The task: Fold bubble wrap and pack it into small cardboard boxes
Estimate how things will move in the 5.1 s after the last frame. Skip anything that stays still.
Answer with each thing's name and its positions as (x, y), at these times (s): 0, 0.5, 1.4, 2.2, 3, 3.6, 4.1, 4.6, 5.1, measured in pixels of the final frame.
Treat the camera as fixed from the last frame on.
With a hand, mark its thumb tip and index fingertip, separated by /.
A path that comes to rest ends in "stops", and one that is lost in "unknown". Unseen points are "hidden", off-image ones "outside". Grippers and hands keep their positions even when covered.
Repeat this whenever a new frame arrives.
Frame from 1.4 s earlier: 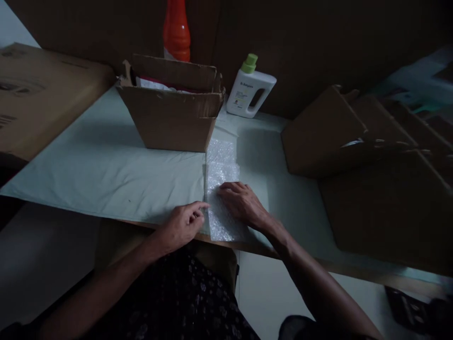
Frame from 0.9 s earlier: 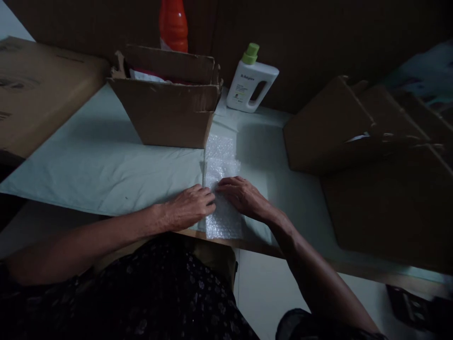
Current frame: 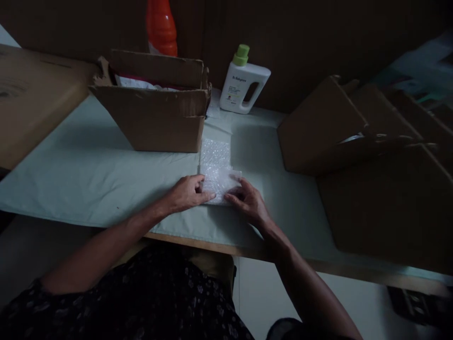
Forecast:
bubble wrap piece: (218, 175) (215, 171) (217, 185) (214, 187) (211, 185) (197, 198) (198, 214) (199, 222) (276, 127)
left hand: (214, 194)/(207, 193) (208, 205)/(216, 196) (203, 210)/(211, 204) (206, 204)/(211, 197) (204, 197)/(209, 189) (200, 210)/(207, 199) (195, 233)/(202, 212) (179, 227)/(190, 210) (132, 120)/(148, 115)
right hand: (224, 194)/(225, 176) (223, 195)/(226, 175) (220, 210)/(214, 205) (221, 213)/(217, 203) (214, 206)/(215, 193) (204, 210)/(203, 203) (190, 220)/(188, 204) (196, 213)/(203, 213) (273, 88)/(274, 85)

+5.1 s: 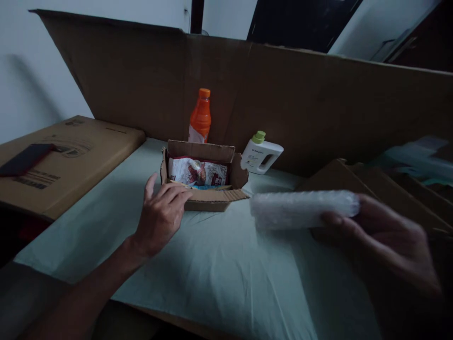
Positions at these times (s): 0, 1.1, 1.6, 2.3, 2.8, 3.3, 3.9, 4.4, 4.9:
small open cardboard box with snack packets: (203, 179) (196, 171) (200, 177) (204, 220) (386, 315) (416, 314) (448, 313) stops
bubble wrap piece: (303, 210) (190, 180) outside outside outside outside outside (416, 294) (332, 249)
left hand: (182, 198)/(194, 193) (180, 197)/(190, 192) (172, 198)/(162, 179) (183, 240)/(175, 222) (293, 278)/(289, 256) unknown
right hand: (321, 213)/(316, 203) (204, 178)/(202, 175) (231, 202)/(236, 189) (246, 254)/(251, 238) outside outside outside unknown

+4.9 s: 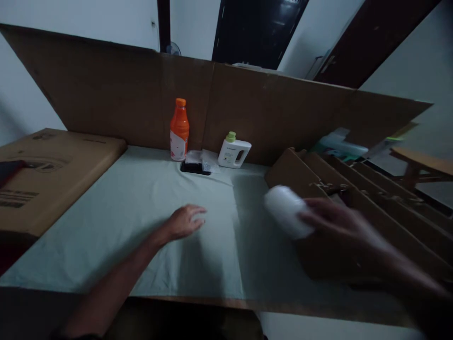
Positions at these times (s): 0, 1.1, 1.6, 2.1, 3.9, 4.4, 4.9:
bubble wrap piece: (288, 211) (194, 155) stops
left hand: (199, 220)/(205, 212) (196, 200)/(200, 198) stops
right hand: (309, 213)/(303, 209) (318, 182)/(325, 183) unknown

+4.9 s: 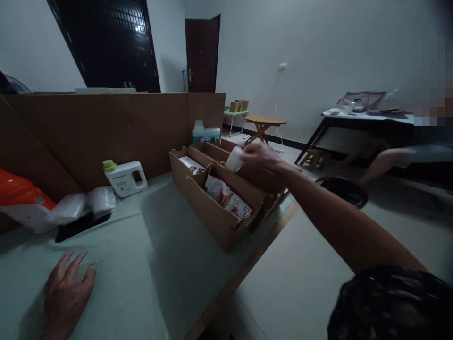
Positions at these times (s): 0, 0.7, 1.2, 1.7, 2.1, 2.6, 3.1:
bubble wrap roll with loose end: (235, 159) (133, 242) (130, 236) (123, 237) (114, 235) (89, 238) (40, 195)
bubble wrap roll: hidden hidden hidden (83, 160) (52, 203) (48, 204) hidden
left hand: (95, 262)/(91, 250) (135, 243)/(135, 238) (125, 242)/(129, 236) (115, 243)/(126, 235) (101, 244)/(118, 234) (80, 247)/(94, 238) (63, 248)/(82, 240)
right hand: (243, 149)/(245, 152) (212, 157)/(218, 161) unknown

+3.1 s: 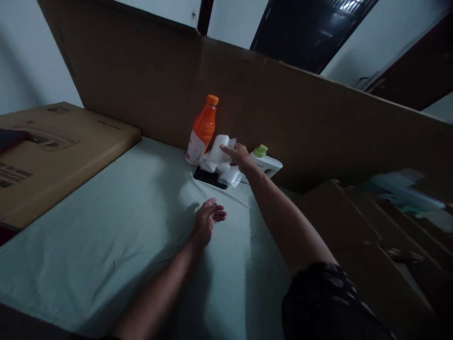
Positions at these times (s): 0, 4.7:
bubble wrap roll with loose end: (221, 149) (230, 170)
left hand: (217, 202)/(215, 200) (220, 205)/(221, 210)
right hand: (222, 148)/(225, 153) (288, 187)/(275, 182)

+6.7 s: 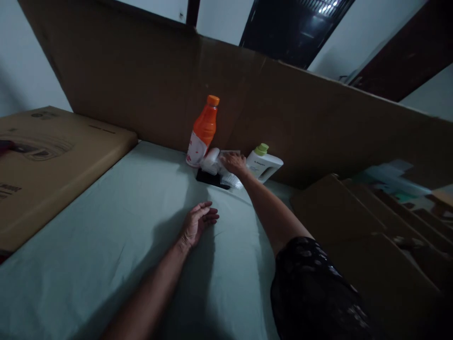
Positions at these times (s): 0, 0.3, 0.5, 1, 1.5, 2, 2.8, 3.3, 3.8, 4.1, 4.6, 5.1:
small open cardboard box with snack packets: (396, 283) (396, 283) (396, 283) (396, 283) (425, 326) (268, 299) (191, 204) (183, 203) (183, 202) (181, 198) stops
bubble wrap sheet: (226, 162) (238, 168) (238, 168) (238, 168) (238, 168) (238, 168) (238, 168) (238, 168) (238, 168) (238, 168) (238, 168) (270, 164)
long bubble wrap strip: (229, 157) (235, 159) (235, 159) (235, 159) (235, 159) (235, 159) (235, 159) (235, 159) (292, 185) (254, 260) (246, 285) (246, 285)
left hand: (210, 208)/(210, 204) (210, 210)/(210, 206) (209, 213)/(210, 208) (240, 286)/(240, 266) outside outside/(192, 300) (182, 235)/(167, 211) (170, 230)/(157, 209) (169, 230)/(156, 210) (164, 241)/(147, 212) (162, 226)/(157, 210) (165, 227)/(155, 213)
right hand: (221, 157)/(222, 157) (232, 204)/(228, 200) (229, 286)/(225, 264) outside outside unknown

